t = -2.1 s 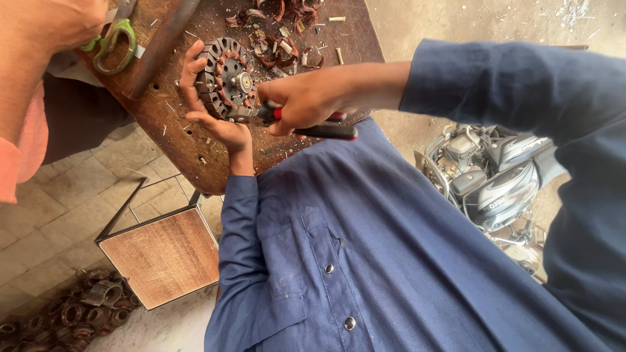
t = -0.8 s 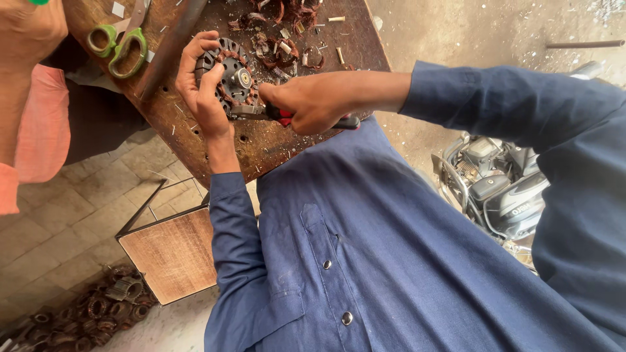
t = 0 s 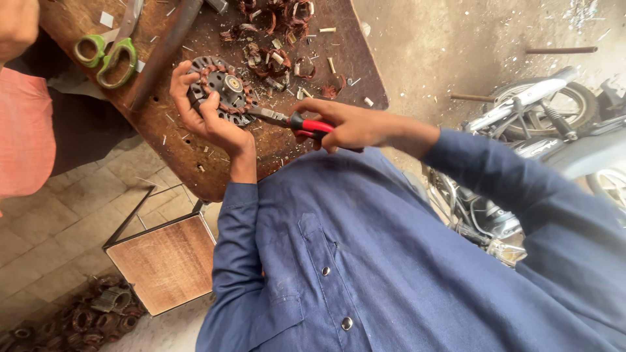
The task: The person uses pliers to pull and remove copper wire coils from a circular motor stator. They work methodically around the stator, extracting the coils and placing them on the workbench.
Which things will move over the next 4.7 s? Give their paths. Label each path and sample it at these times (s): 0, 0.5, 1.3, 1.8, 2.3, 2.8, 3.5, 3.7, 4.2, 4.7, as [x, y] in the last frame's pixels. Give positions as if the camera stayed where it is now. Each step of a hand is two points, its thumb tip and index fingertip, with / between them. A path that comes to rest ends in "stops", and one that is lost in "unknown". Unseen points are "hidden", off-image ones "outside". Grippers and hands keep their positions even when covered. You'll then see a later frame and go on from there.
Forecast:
circular motor stator with dark copper coils: [222, 91] [220, 80] [218, 76] [221, 73] [227, 65] [231, 62] [234, 59] [235, 57] [242, 62] [235, 62]
pliers with red and black handles: [301, 124] [301, 126] [301, 112] [311, 97] [312, 96] [320, 84] [325, 79] [318, 95] [321, 118] [321, 98]
left hand: [215, 99]/[197, 75] [216, 90]/[189, 72] [212, 92]/[193, 79] [212, 87]/[195, 77] [221, 81]/[200, 68] [224, 77]/[201, 63] [224, 71]/[204, 58] [228, 69]/[205, 54] [234, 75]/[214, 63] [222, 73]/[208, 63]
right hand: [325, 151]/[287, 125] [308, 144]/[291, 109] [311, 128]/[297, 97] [313, 112]/[302, 94] [320, 107]/[306, 81] [325, 99]/[310, 66] [327, 102]/[316, 55] [323, 122]/[304, 81] [330, 138]/[307, 102] [327, 113]/[311, 84]

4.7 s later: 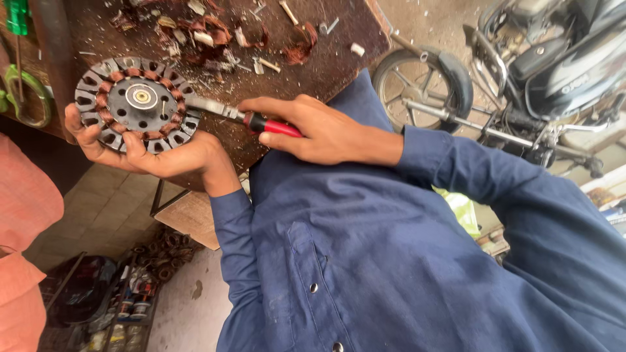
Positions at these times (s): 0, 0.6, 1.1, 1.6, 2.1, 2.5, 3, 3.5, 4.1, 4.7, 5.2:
circular motor stator with dark copper coils: [138, 106] [139, 107] [141, 105] [139, 107] [140, 107] [139, 106] [136, 114] [132, 117] [131, 118] [125, 140] [123, 156]
pliers with red and black handles: [254, 121] [257, 124] [260, 108] [251, 132] [250, 127] [245, 130] [251, 143] [245, 137] [249, 133] [230, 174] [236, 172]
left hand: [126, 133]/[106, 125] [129, 133]/[101, 126] [125, 128]/[106, 122] [121, 135]/[97, 126] [124, 132]/[101, 125] [87, 131]/[50, 120] [133, 139]/[100, 131] [133, 148]/[101, 136] [126, 150]/[102, 137] [102, 145]/[59, 118] [117, 161]/[88, 155]
right hand: [265, 142]/[238, 104] [271, 140]/[249, 111] [266, 128]/[244, 89] [258, 151]/[239, 123] [262, 147]/[241, 116] [259, 151]/[242, 124] [274, 158]/[242, 127] [262, 156]/[237, 129] [266, 162]/[248, 133] [264, 188]/[223, 167] [227, 179]/[228, 167]

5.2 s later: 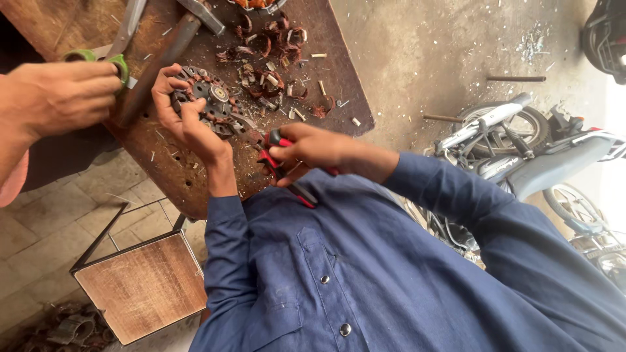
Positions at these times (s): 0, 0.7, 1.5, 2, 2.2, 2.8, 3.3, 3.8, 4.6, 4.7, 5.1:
circular motor stator with dark copper coils: [206, 101] [197, 91] [201, 91] [198, 94] [209, 94] [197, 94] [199, 92] [214, 85] [228, 114] stops
pliers with red and black handles: [275, 151] [272, 146] [272, 152] [279, 140] [286, 138] [261, 132] [250, 120] [289, 102] [297, 127] [298, 127] [310, 120]
left hand: [198, 103]/[185, 87] [177, 72]/[170, 64] [189, 85]/[174, 63] [178, 80]/[172, 65] [169, 73]/[177, 65] [114, 90]/[150, 63] [172, 97]/[197, 111] [204, 84]/[199, 110] [216, 65]/[214, 53] [219, 60]/[215, 54] [244, 102]/[218, 54]
right hand: [271, 149]/[265, 151] [274, 152]/[267, 152] [267, 155]/[260, 162] [278, 157]/[266, 147] [293, 158]/[277, 149] [273, 152]/[262, 143] [249, 135]/[243, 120] [287, 119]/[280, 111] [317, 146]/[290, 114] [318, 145]/[290, 112] [308, 133]/[310, 134]

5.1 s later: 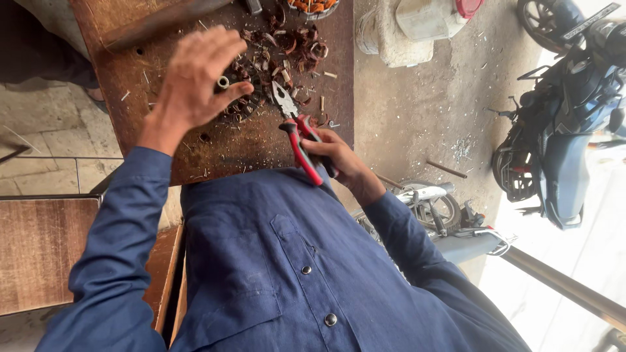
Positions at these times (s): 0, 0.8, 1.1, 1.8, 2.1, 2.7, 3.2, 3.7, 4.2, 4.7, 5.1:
circular motor stator with dark copper coils: [234, 93] [231, 78] [235, 79] [234, 76] [231, 77] [227, 65] [229, 69] [233, 66] stops
pliers with red and black handles: [298, 129] [285, 131] [289, 131] [284, 130] [284, 129] [277, 128] [275, 125] [283, 132] [275, 126] [279, 130] [281, 127]
left hand: [257, 87]/[246, 39] [248, 54]/[257, 44] [248, 59]/[255, 47] [248, 62]/[263, 44] [247, 64]/[264, 44] [231, 48]/[254, 34] [240, 60]/[259, 41] [249, 67]/[272, 45] [246, 60]/[270, 41] [249, 48]/[258, 22] [242, 55]/[267, 40]
right hand: [294, 139]/[292, 142] [295, 140]/[281, 142] [300, 146]/[286, 142] [283, 132]/[278, 140] [289, 123]/[281, 135] [280, 134]/[267, 137] [277, 122]/[255, 129] [292, 151]/[267, 143] [265, 123]/[245, 130] [276, 143]/[263, 132] [281, 135]/[261, 130]

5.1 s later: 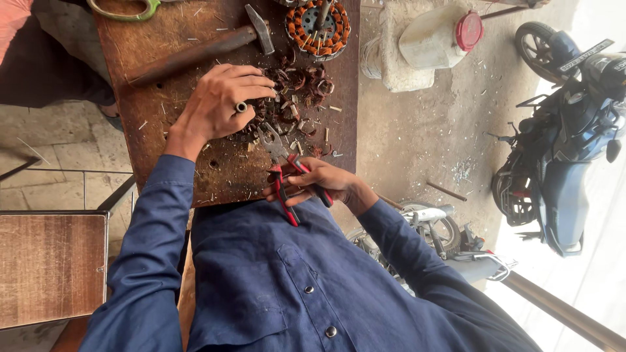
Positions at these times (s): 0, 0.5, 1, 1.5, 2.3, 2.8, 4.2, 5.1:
circular motor stator with dark copper coils: [245, 111] [246, 108] [244, 108] [243, 106] [249, 110] [244, 107] [241, 98] [241, 110]
pliers with red and black handles: [287, 169] [282, 163] [281, 161] [278, 161] [286, 168] [274, 166] [278, 161] [270, 167]
left hand: [254, 104]/[278, 91] [260, 102]/[284, 91] [256, 102]/[281, 92] [258, 105]/[282, 91] [253, 107]/[277, 85] [253, 100]/[262, 94] [251, 94]/[262, 90] [251, 104]/[261, 102]
right hand: [287, 178]/[268, 171] [278, 166]/[256, 166] [271, 158]/[266, 157] [279, 164]/[249, 180] [289, 185]/[267, 167] [277, 164]/[242, 181] [268, 171]/[264, 163] [265, 156]/[243, 166]

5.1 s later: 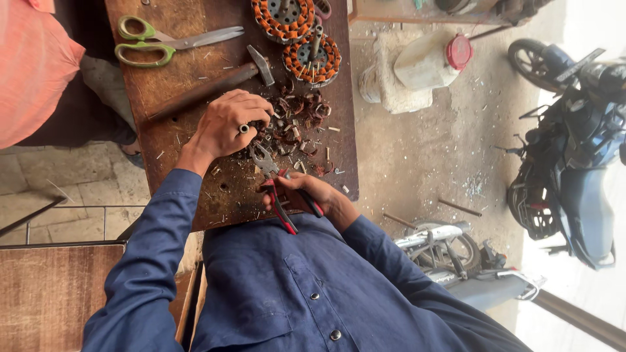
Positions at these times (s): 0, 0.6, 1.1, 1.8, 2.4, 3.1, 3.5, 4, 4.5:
circular motor stator with dark copper coils: [247, 131] [248, 125] [247, 132] [250, 136] [272, 137] [276, 145] [279, 153] [293, 126] [289, 106]
pliers with red and black handles: [277, 182] [276, 180] [275, 190] [274, 190] [294, 185] [285, 195] [285, 201] [304, 178] [310, 161]
left hand: [256, 125]/[265, 123] [256, 120]/[265, 116] [252, 129]/[265, 118] [259, 126]/[272, 115] [280, 124]/[288, 117] [287, 136]/[297, 136] [295, 146]/[307, 141] [308, 118]/[305, 123] [298, 95]/[305, 91]
right hand: [271, 171]/[252, 183] [271, 182]/[264, 185] [274, 205]/[260, 201] [272, 192]/[243, 207] [288, 184]/[275, 197] [278, 192]/[263, 210] [277, 194]/[260, 215] [303, 176]/[287, 187] [308, 162]/[294, 176]

